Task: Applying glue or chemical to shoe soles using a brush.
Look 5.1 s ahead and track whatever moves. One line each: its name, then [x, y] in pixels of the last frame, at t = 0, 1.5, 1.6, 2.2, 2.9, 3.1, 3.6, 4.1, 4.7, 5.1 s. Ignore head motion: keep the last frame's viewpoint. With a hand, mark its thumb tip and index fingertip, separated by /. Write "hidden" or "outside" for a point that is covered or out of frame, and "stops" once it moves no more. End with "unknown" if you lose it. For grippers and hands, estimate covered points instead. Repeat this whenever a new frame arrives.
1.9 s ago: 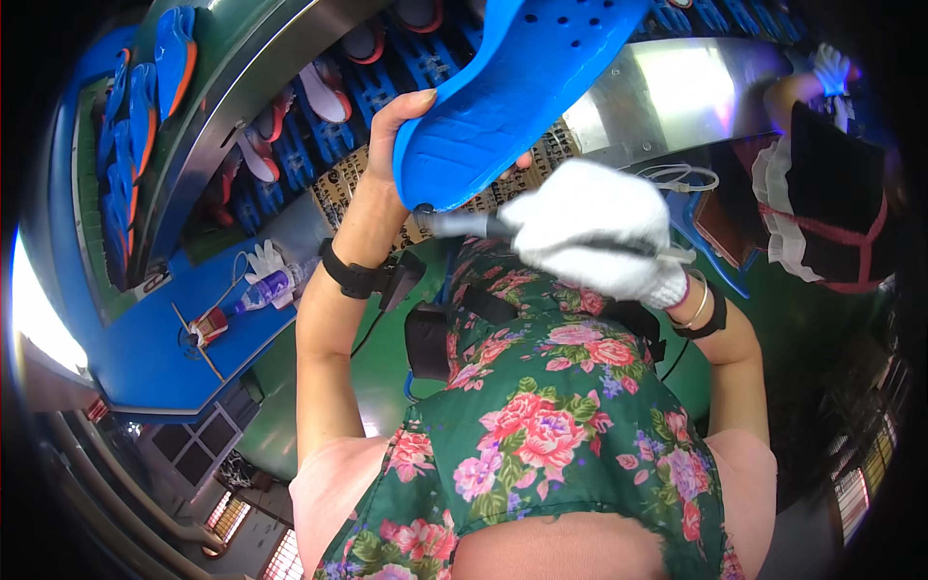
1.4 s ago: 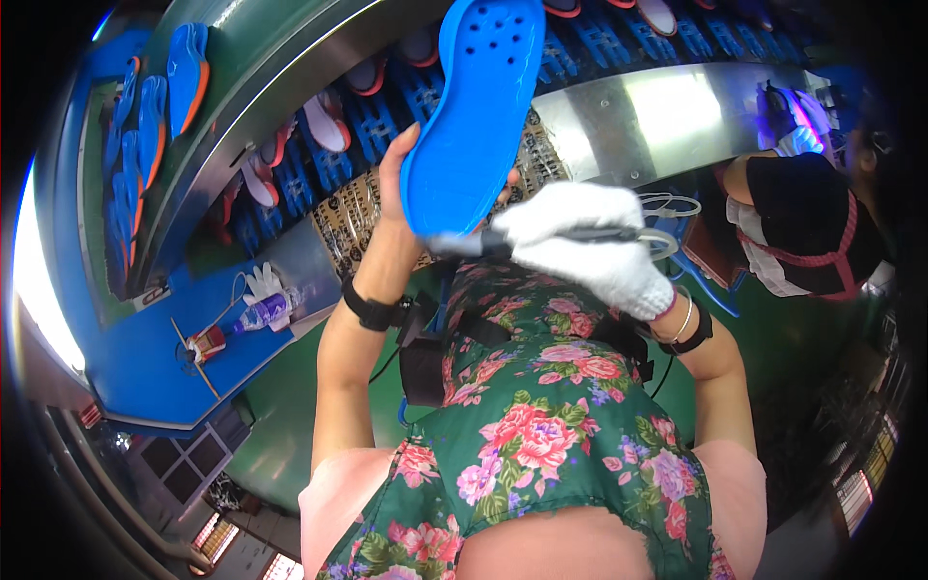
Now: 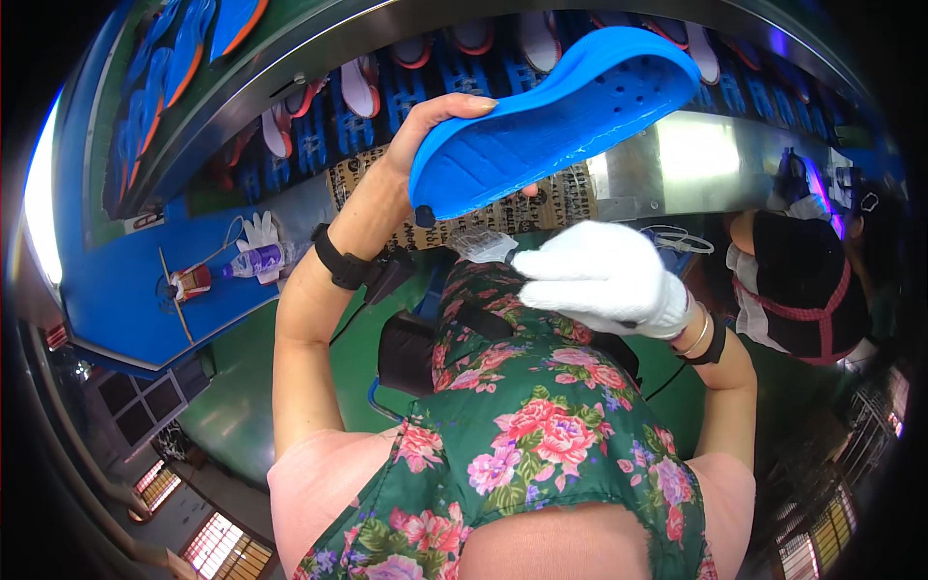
glue brush with black handle: [519, 258] [542, 209] [538, 210] [617, 203] [657, 196] [680, 179] [636, 145] [593, 148] [583, 138] [564, 204]
blue shoe sole with orange edge: [544, 128] hidden hidden outside stops
blue shoe sole with orange edge: hidden hidden hidden hidden outside [496, 60] [550, 164] [549, 176] [519, 162] [508, 157]
left hand: [483, 95]/[544, 127] [278, 3]/outside [291, 1]/outside unknown
right hand: [556, 300]/[530, 286] [547, 215]/[543, 203] [546, 216]/[542, 203] [617, 210]/[616, 197] [663, 204]/[666, 191] [690, 191]/[692, 171] [650, 169]/[651, 142] [587, 203]/[585, 171] [582, 205]/[580, 176] [571, 248]/[566, 229]

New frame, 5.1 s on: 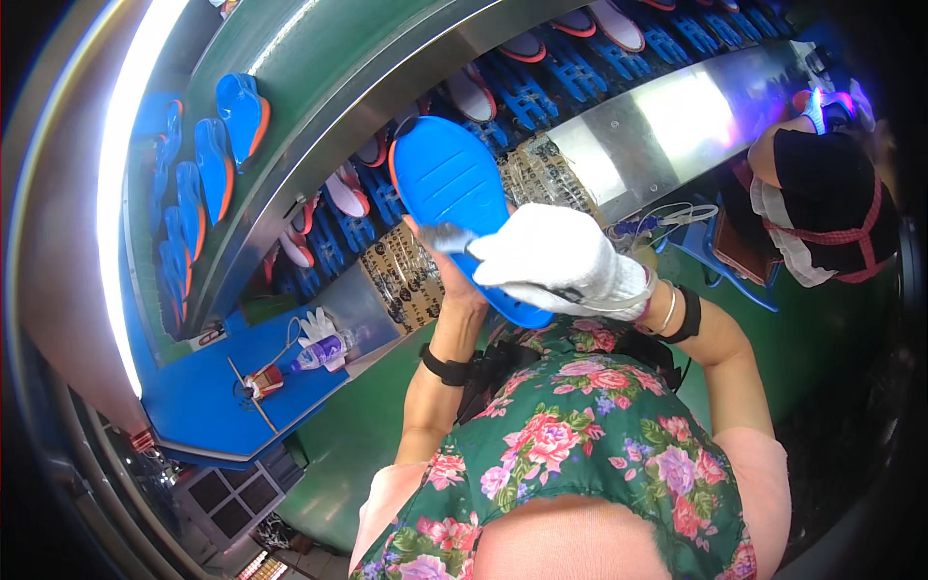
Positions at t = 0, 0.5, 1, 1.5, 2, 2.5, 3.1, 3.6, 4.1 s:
glue brush with black handle: [486, 249] [507, 257] [509, 292] [520, 309] [545, 273] [556, 210] [530, 150] [532, 152] [516, 200]
blue shoe sole with orange edge: [464, 217] [438, 212] [429, 198] [475, 197] [498, 192] [513, 209] [513, 198] [505, 193] [468, 165]
left hand: [398, 227]/[465, 182] [376, 224]/[473, 186] [363, 216]/[452, 175] [395, 174]/[502, 166] [435, 155]/[517, 165] [476, 206]/[523, 196] [454, 216]/[533, 179] [472, 208]/[516, 179] [436, 190]/[501, 147]
right hand: [508, 277]/[490, 267] [525, 289]/[507, 276] [528, 315]/[513, 307] [543, 316]/[530, 313] [557, 271]/[550, 261] [570, 224]/[563, 213] [562, 187]/[548, 163] [548, 195]/[536, 172] [535, 233]/[514, 216]

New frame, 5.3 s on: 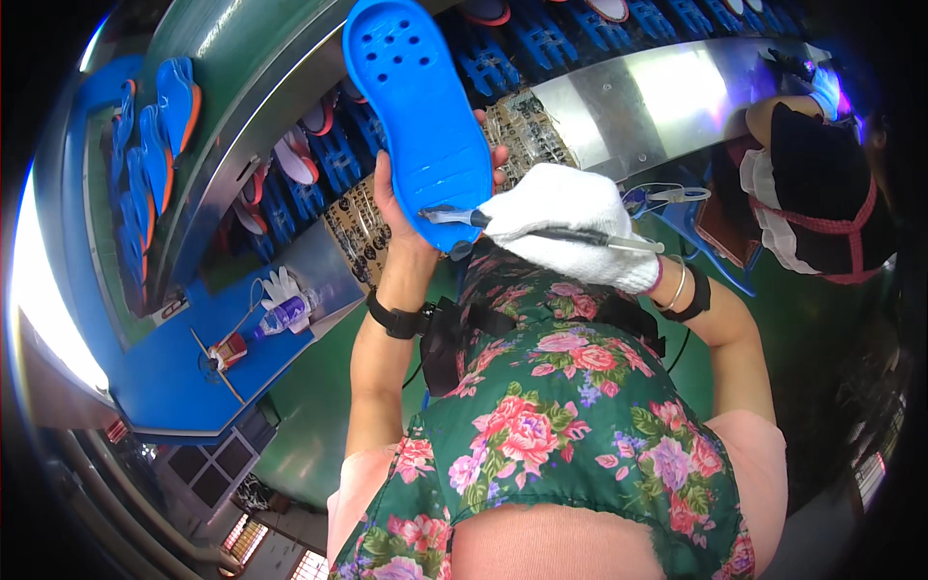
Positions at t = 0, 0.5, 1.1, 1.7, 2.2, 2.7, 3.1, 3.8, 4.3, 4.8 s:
glue brush with black handle: [493, 222] [496, 251] [520, 248] [500, 236] [548, 81] [593, 138] [526, 172] [588, 158] [600, 171] [601, 157]
blue shoe sole with orange edge: [425, 128] [477, 130] [516, 150] [472, 123] [480, 149] [266, 129] [221, 104] [169, 77] stops
left hand: [366, 149]/[462, 110] [412, 131]/[500, 126] [437, 135]/[515, 148] [419, 119]/[498, 117] [439, 144]/[510, 134] [194, 215]/[303, 69] [184, 105]/[223, 47] unknown
right hand: [509, 255]/[495, 249] [519, 286]/[498, 279] [546, 280]/[534, 273] [520, 247]/[514, 234] [551, 106]/[534, 88] [605, 153]/[602, 131] [534, 177]/[529, 160] [586, 164]/[581, 150] [598, 175]/[593, 164] [610, 164]/[607, 146]

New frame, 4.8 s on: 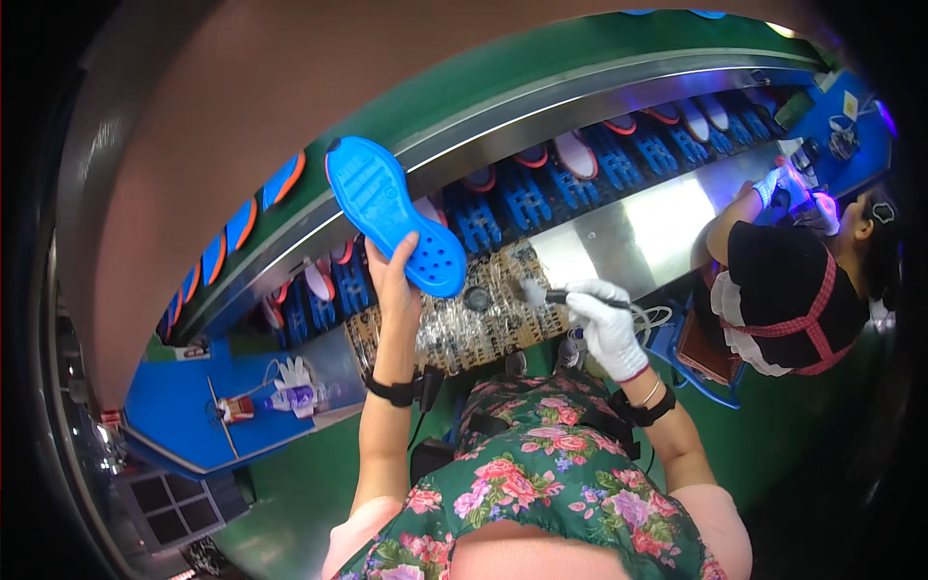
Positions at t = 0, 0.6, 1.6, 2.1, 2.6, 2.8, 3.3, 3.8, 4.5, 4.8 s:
glue brush with black handle: [566, 297] [475, 298] [437, 349] [473, 330] [473, 372] [486, 360] [487, 376] [497, 394] [519, 333] [518, 315]
blue shoe sole with orange edge: [392, 215] [456, 303] [452, 321] [449, 322] [435, 316] [425, 316] [433, 304] [457, 296] [470, 296] [478, 309]
left hand: [415, 238]/[381, 213] [389, 304]/[451, 268] [398, 327]/[451, 291] [387, 320]/[445, 287] [375, 321]/[461, 299] [368, 322]/[449, 293] [372, 304]/[451, 287] [395, 270]/[482, 268] [430, 268]/[490, 274] [472, 304]/[494, 295]
right hand: [571, 302]/[570, 289] [486, 313]/[480, 293] [453, 371]/[436, 359] [487, 364]/[473, 352] [489, 399]/[473, 391] [495, 388]/[486, 380] [502, 396]/[494, 389] [515, 404]/[503, 397] [529, 342]/[521, 329] [526, 325]/[520, 315]

